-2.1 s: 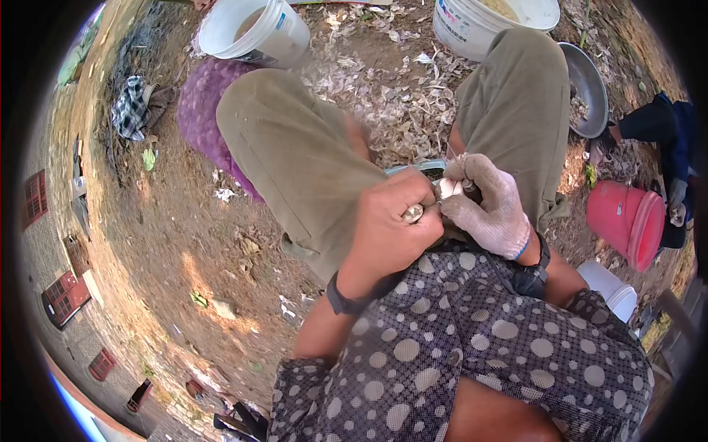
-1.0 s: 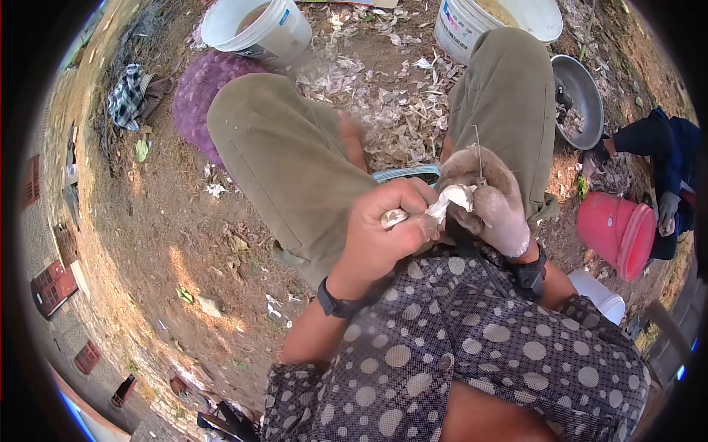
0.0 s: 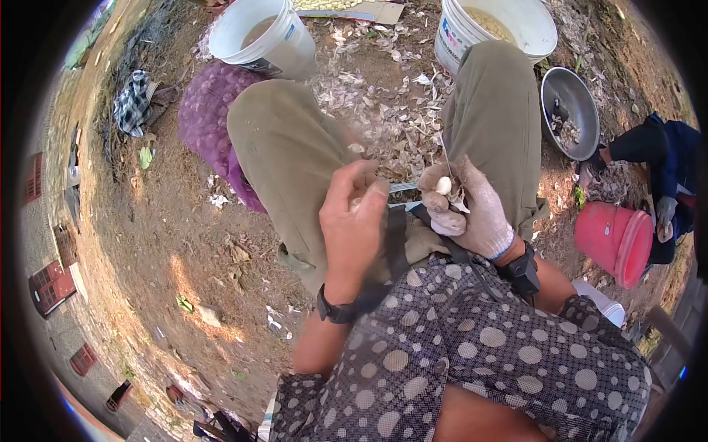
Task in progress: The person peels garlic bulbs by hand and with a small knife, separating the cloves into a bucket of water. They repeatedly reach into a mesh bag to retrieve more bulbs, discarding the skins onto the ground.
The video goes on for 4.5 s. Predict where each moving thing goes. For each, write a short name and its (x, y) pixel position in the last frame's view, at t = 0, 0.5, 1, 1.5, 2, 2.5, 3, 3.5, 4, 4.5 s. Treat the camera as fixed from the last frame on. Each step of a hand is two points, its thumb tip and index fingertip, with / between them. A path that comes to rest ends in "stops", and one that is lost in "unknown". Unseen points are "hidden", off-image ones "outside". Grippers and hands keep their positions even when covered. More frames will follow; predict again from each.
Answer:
small knife: (447, 161) (433, 178) (473, 209) (455, 214) (434, 219) (385, 187) hidden hidden hidden hidden
partly peeled garlic bulb: (356, 203) (403, 215) (415, 234) (417, 275) (400, 260) (285, 256) outside (134, 135) (181, 27) (231, 52)
white garlic clove: (444, 186) (430, 203) (441, 212) (445, 249) (432, 241) (307, 236) outside (152, 116) (198, 14) hidden
left hand: (387, 183)/(384, 174) (426, 214)/(423, 196) (435, 226)/(433, 209) (435, 250)/(437, 255) (427, 253)/(415, 250) (280, 242)/(280, 215) outside unknown
right hand: (461, 158)/(429, 180) (439, 195)/(424, 180) (451, 218)/(453, 206) (467, 242)/(463, 235) (446, 227)/(434, 225) (389, 221)/(379, 176) (584, 111)/(570, 111) (512, 77)/(508, 83) (454, 56)/(457, 61) (431, 72)/(438, 75)

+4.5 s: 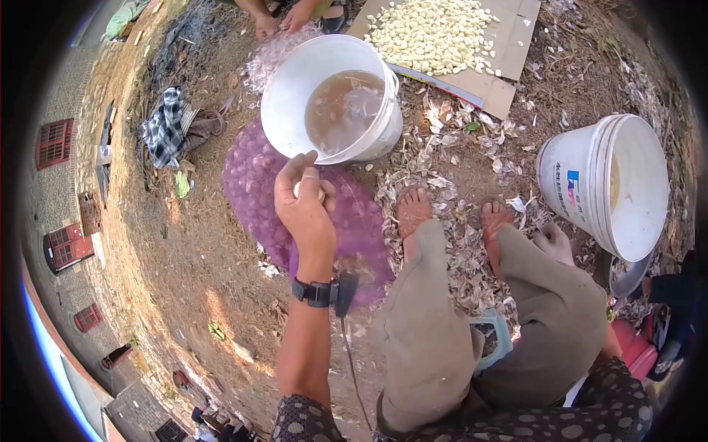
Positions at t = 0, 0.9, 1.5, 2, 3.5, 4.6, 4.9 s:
small knife: hidden hidden hidden (525, 172) outside (538, 429) (557, 422)
partly peeled garlic bulb: (306, 191) (355, 274) (352, 274) (345, 280) outside outside outside
plump garlic clove: hidden hidden hidden (507, 176) outside (506, 436) outside
left hand: (311, 170)/(305, 158) (367, 262)/(364, 255) (363, 261)/(360, 256) (356, 263)/(349, 254) outside (503, 437)/(503, 429) outside
right hand: (538, 235)/(542, 234) (492, 123)/(496, 121) (453, 164)/(458, 156) (511, 177)/(504, 168) outside (518, 441)/(515, 434) (540, 435)/(534, 426)

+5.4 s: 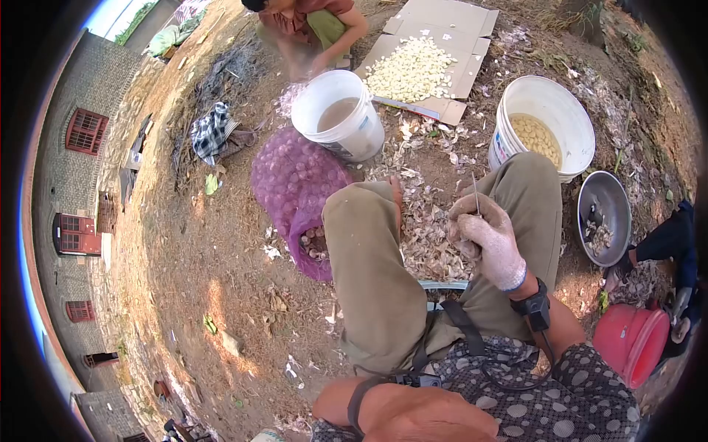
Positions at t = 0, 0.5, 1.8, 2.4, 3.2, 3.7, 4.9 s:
small knife: (477, 200) (472, 202) (433, 270) (429, 301) (417, 250) hidden hidden
partly peeled garlic bulb: hidden hidden (409, 282) (414, 300) (375, 291) (367, 287) (395, 308)
plump garlic clove: (431, 289) (433, 324) hidden hidden hidden hidden hidden
left hand: outside (421, 320)/(426, 303) (408, 282)/(410, 257) (401, 294)/(407, 293) (362, 275)/(373, 276) (365, 286)/(363, 276) (364, 297)/(378, 300)
right hand: (464, 221)/(456, 215) (463, 222)/(453, 217) (414, 290)/(422, 269) (410, 310)/(414, 290) (425, 259)/(408, 263) (340, 108)/(339, 105) (396, 308)/(399, 288)

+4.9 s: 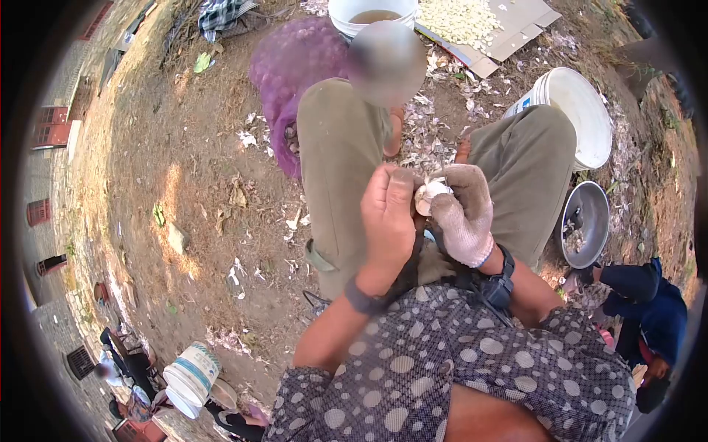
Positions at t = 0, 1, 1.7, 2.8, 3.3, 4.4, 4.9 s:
small knife: hidden (488, 150) (490, 156) (504, 152) (484, 195) (479, 207) (497, 188)
partly peeled garlic bulb: (431, 198) hidden (478, 230) (446, 187) (455, 201) (447, 209) (424, 213)
left hand: (403, 172)/(413, 183) outside/(513, 433) (477, 236)/(492, 199) (455, 194)/(456, 173) (464, 212)/(462, 196) (452, 221)/(456, 191) (406, 206)/(438, 183)
right hand: (431, 199)/(440, 177) (493, 166)/(479, 157) (488, 182)/(481, 161) (498, 171)/(494, 156) (482, 207)/(483, 192) (472, 211)/(467, 204) (487, 207)/(472, 205)

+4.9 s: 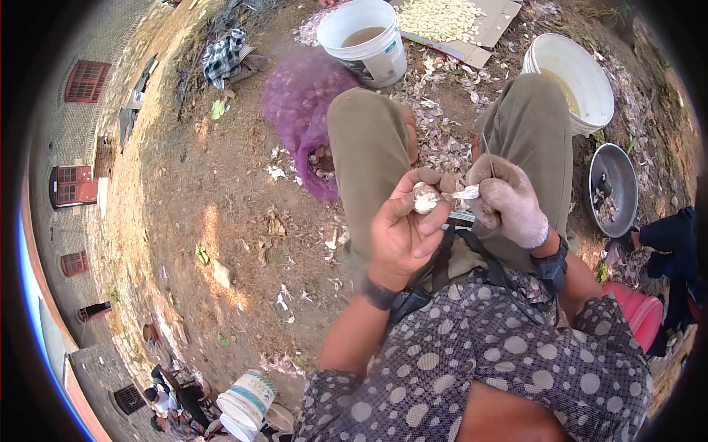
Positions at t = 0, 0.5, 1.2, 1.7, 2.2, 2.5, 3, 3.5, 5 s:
small knife: (489, 161) (485, 181) (454, 203) (492, 146) (488, 176) (441, 166) (472, 84) (483, 51) (490, 65)
partly peeled garlic bulb: (425, 199) (404, 217) (441, 214) (444, 208) (430, 198) (433, 199) (302, 62) hidden hidden
left hand: (407, 196)/(432, 170) (381, 216)/(406, 182) (441, 215)/(452, 184) (439, 216)/(445, 185) (435, 212)/(441, 183) (439, 209)/(450, 184) (307, 56)/(314, 55) (319, 143)/(320, 144) (334, 160)/(326, 159)
right hand: (483, 181)/(471, 183) (478, 199)/(473, 178) (462, 213)/(462, 203) (487, 175)/(476, 174) (472, 196)/(457, 162) (441, 173)/(437, 162) (497, 27)/(496, 37) (481, 57)/(485, 64) (399, 111)/(397, 112)

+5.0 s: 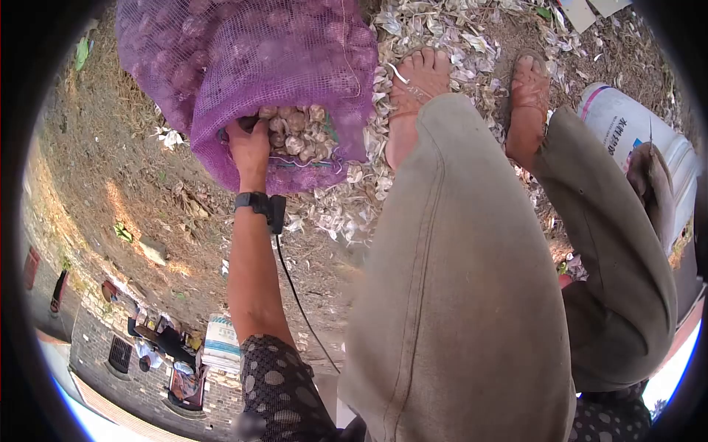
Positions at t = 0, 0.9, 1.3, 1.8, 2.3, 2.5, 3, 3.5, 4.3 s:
small knife: (650, 141) (651, 138) (658, 140) (668, 143) (682, 147) (666, 195) (546, 124) (534, 120) (583, 102)
whole garlic bulb with stem: hidden hidden hidden (271, 172) (528, 81) (510, 101) (506, 101) (507, 101) (518, 165)
left hand: (264, 120)/(248, 115) (265, 120)/(247, 98) (276, 111)/(256, 102) (285, 172)/(266, 158) (554, 98)/(537, 72) (538, 113)/(516, 80) (520, 116)/(508, 85) (522, 121)/(510, 91) (522, 187)/(528, 161)
right hand: (419, 42)/(413, 42) (440, 55)/(432, 61) (437, 53)/(431, 56) unknown

